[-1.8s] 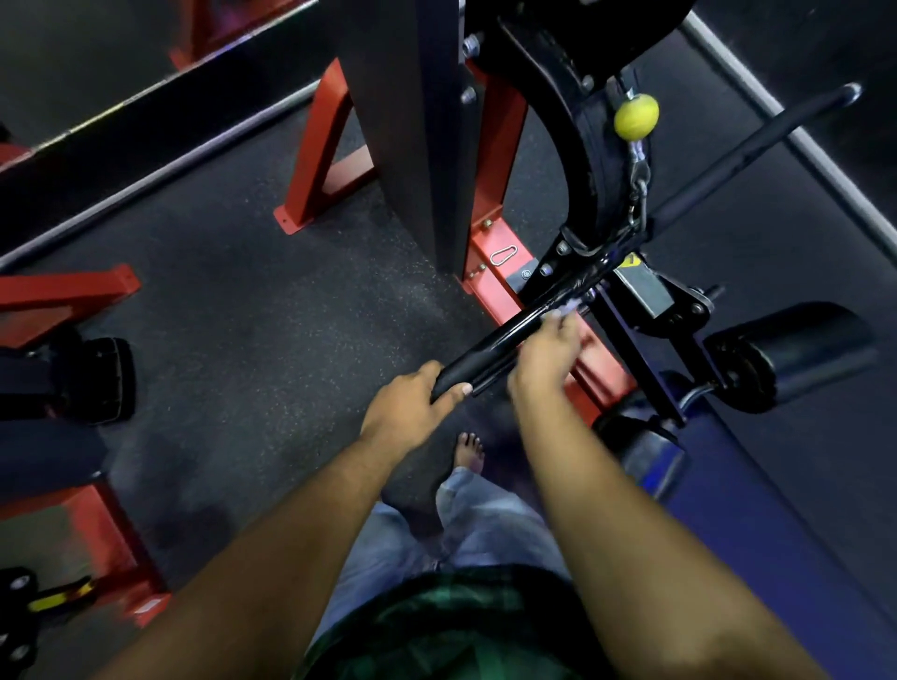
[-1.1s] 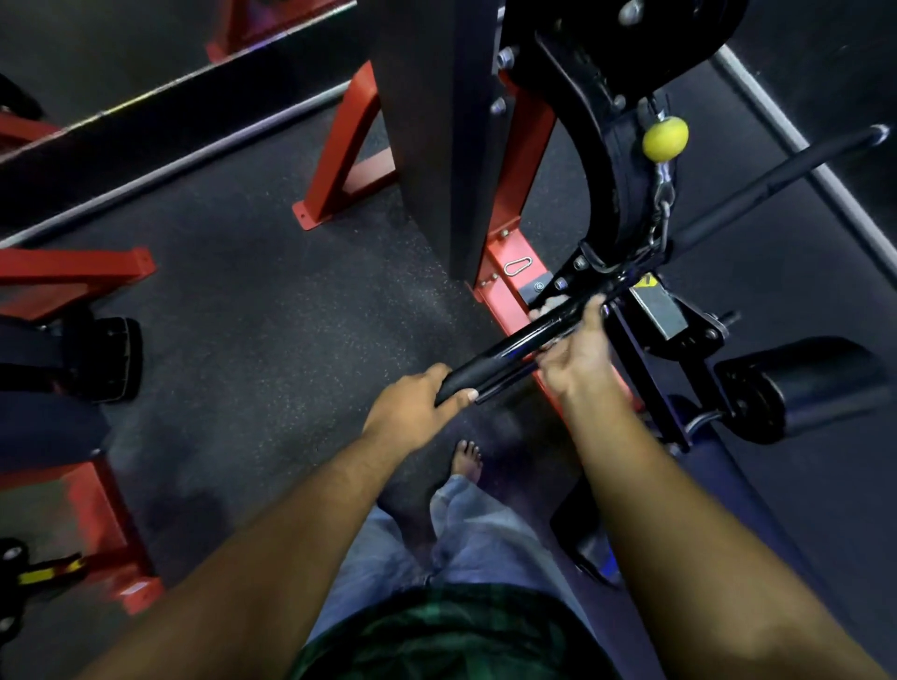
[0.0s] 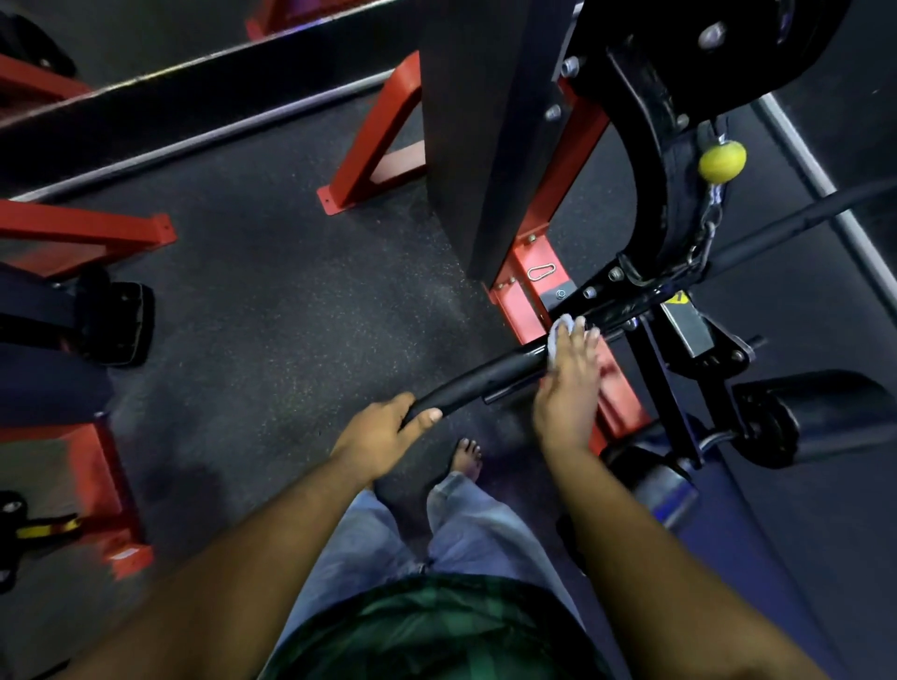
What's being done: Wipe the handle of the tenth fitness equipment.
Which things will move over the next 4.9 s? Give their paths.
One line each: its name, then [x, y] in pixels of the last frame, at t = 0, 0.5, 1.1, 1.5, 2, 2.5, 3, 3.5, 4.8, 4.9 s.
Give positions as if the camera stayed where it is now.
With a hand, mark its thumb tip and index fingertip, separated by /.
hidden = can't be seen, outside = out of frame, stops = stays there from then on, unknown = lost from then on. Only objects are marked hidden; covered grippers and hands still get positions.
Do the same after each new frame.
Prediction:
crumpled white wipe: [561, 331] [544, 326] [546, 319] [558, 312] [538, 328] [496, 351] [578, 340] [566, 361] [484, 358] [454, 373]
long black pulldown bar: [691, 273] [688, 278] [691, 284] [693, 286] [694, 287] [690, 287] [686, 282] [681, 282] [669, 289] [665, 289]
left hand: [437, 409]/[409, 422] [441, 412]/[414, 423] [447, 420]/[418, 430] [451, 421]/[417, 431] [451, 425]/[418, 436] [451, 424]/[416, 437] [450, 424]/[416, 431] [445, 418]/[415, 425] [372, 458]/[348, 451] [371, 461]/[349, 450]
right hand: [559, 375]/[565, 324] [546, 345]/[542, 327] [553, 335]/[544, 332] [562, 334]/[559, 321] [546, 338]/[540, 334] [503, 365]/[495, 350] [541, 360]/[573, 356] [574, 350]/[558, 352] [528, 350]/[482, 347] [507, 374]/[450, 363]

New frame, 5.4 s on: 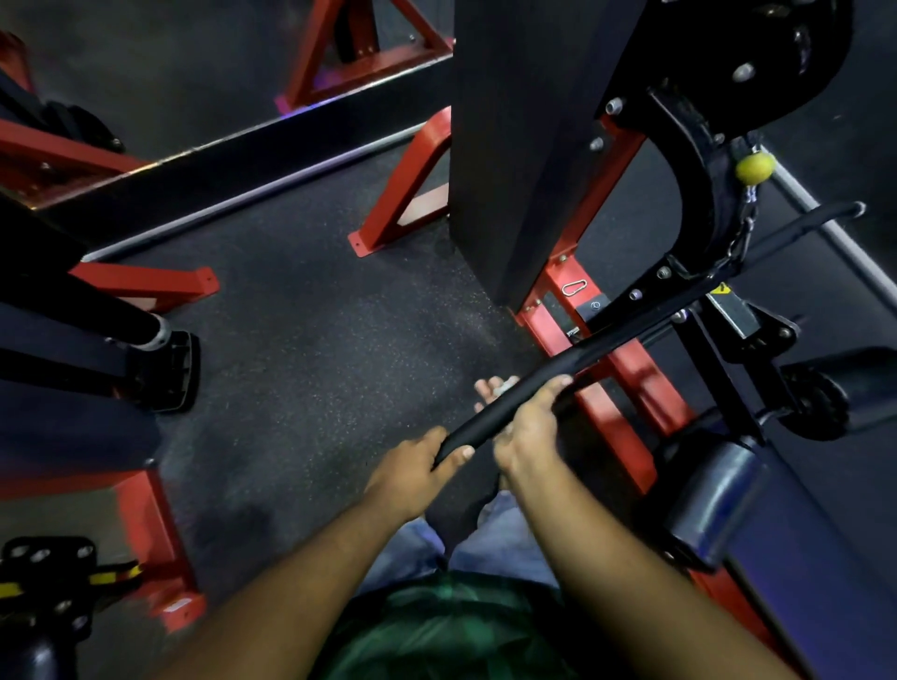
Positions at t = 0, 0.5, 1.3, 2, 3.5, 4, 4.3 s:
crumpled white wipe: [507, 386] [473, 437] [481, 410] [476, 414] [481, 439] [548, 376] [484, 416]
left hand: [468, 450]/[441, 454] [461, 447]/[443, 448] [458, 450]/[443, 464] [438, 444]/[452, 472] [437, 435]/[432, 418] [444, 441]/[444, 456] [454, 433]/[449, 456]
right hand: [568, 375]/[511, 379] [495, 420]/[468, 419] [495, 423]/[482, 397] [473, 447]/[470, 407] [506, 421]/[490, 415] [536, 396]/[548, 369] [480, 442]/[463, 415]

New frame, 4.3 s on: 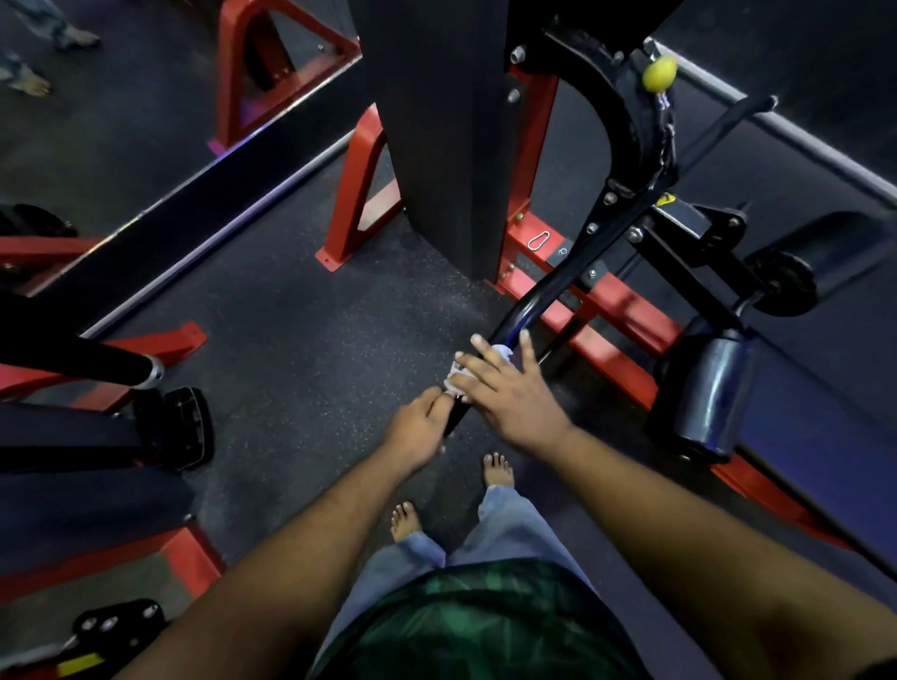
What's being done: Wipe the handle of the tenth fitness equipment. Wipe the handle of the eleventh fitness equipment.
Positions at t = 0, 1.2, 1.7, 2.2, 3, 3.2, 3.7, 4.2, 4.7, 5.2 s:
crumpled white wipe: [474, 370] [582, 238] [547, 302] [459, 367] [559, 588] outside outside outside outside outside
left hand: [450, 392]/[452, 414] [461, 380]/[446, 423] [461, 383]/[448, 418] [455, 408]/[443, 393] [501, 531]/[462, 461] [596, 637]/[569, 549] outside outside outside outside
right hand: [476, 394]/[455, 375] [588, 251]/[581, 233] [540, 278]/[526, 290] [483, 355]/[457, 368] [558, 574]/[548, 580] [642, 678]/[628, 678] outside outside outside outside

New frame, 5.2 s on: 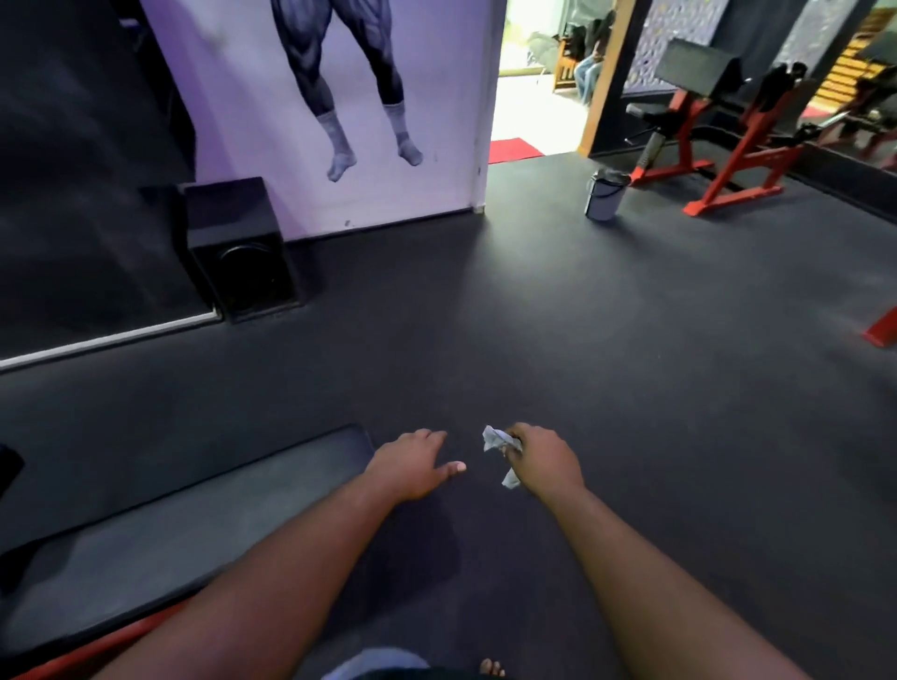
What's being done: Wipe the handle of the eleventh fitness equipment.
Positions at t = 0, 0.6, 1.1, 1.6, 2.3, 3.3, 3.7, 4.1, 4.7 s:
crumpled white wipe: [502, 447] [480, 315] [394, 237] [275, 223] [43, 253] outside outside outside outside
left hand: [462, 462]/[441, 430] [462, 329]/[444, 319] [386, 248]/[367, 246] [283, 233]/[258, 243] [46, 273]/[20, 299] outside outside outside outside
right hand: [510, 446]/[513, 451] [484, 310]/[487, 314] [396, 232]/[398, 237] [279, 217]/[279, 223] [48, 245]/[50, 250] outside outside outside outside

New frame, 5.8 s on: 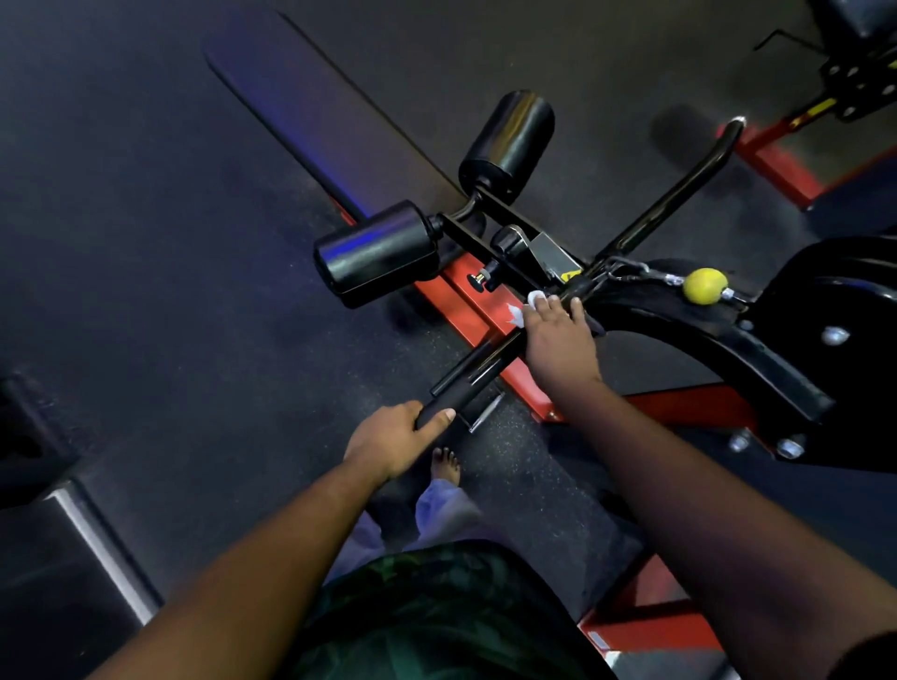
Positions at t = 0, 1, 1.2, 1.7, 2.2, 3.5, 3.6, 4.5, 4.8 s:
crumpled white wipe: [527, 307] [487, 357] [550, 297] [562, 315] [490, 351] [372, 440] [409, 410] [304, 508] [275, 529]
long black pulldown bar: [597, 268] [597, 267] [597, 268] [597, 269] [585, 278] [549, 295] [552, 295] [546, 301] [536, 309]
left hand: [452, 410]/[423, 432] [453, 413]/[424, 434] [453, 411]/[422, 435] [455, 418]/[425, 438] [386, 482]/[355, 502] [318, 491]/[297, 522] [316, 490]/[293, 523] [295, 482]/[319, 514] [281, 484]/[317, 524]
right hand: [543, 325]/[532, 295] [504, 374]/[482, 345] [552, 324]/[557, 297] [544, 331]/[541, 322] [533, 350]/[489, 347] [371, 446]/[373, 440] [423, 406]/[413, 405] [314, 520]/[310, 477] [269, 536]/[280, 503]

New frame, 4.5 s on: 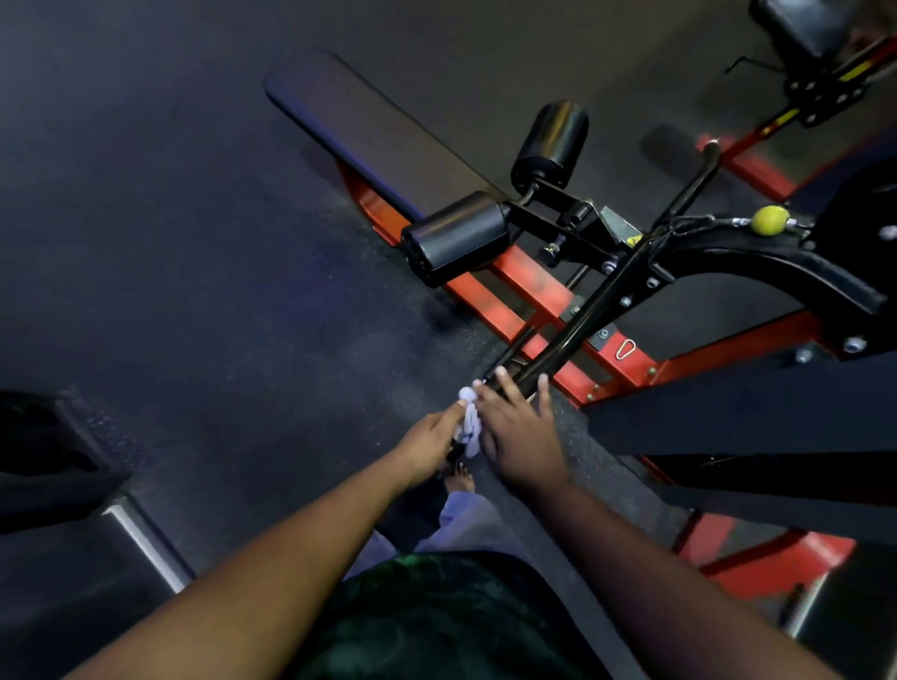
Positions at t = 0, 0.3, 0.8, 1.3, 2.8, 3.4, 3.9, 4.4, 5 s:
crumpled white wipe: [469, 421] [458, 432] [494, 397] [549, 350] [507, 373] [546, 383] [533, 391] [499, 399] [469, 391]
left hand: [462, 399]/[477, 430] [457, 395]/[479, 437] [464, 400]/[483, 444] [480, 410]/[487, 449] [438, 383]/[458, 424] [464, 408]/[458, 431] [472, 417]/[452, 410] [465, 406]/[449, 378] [469, 412]/[444, 366]
right hand: [482, 428]/[470, 396] [460, 434]/[454, 414] [503, 403]/[494, 379] [566, 371]/[553, 354] [507, 380]/[504, 375] [555, 376]/[548, 380] [533, 393]/[527, 376] [511, 392]/[492, 381] [535, 387]/[463, 388]

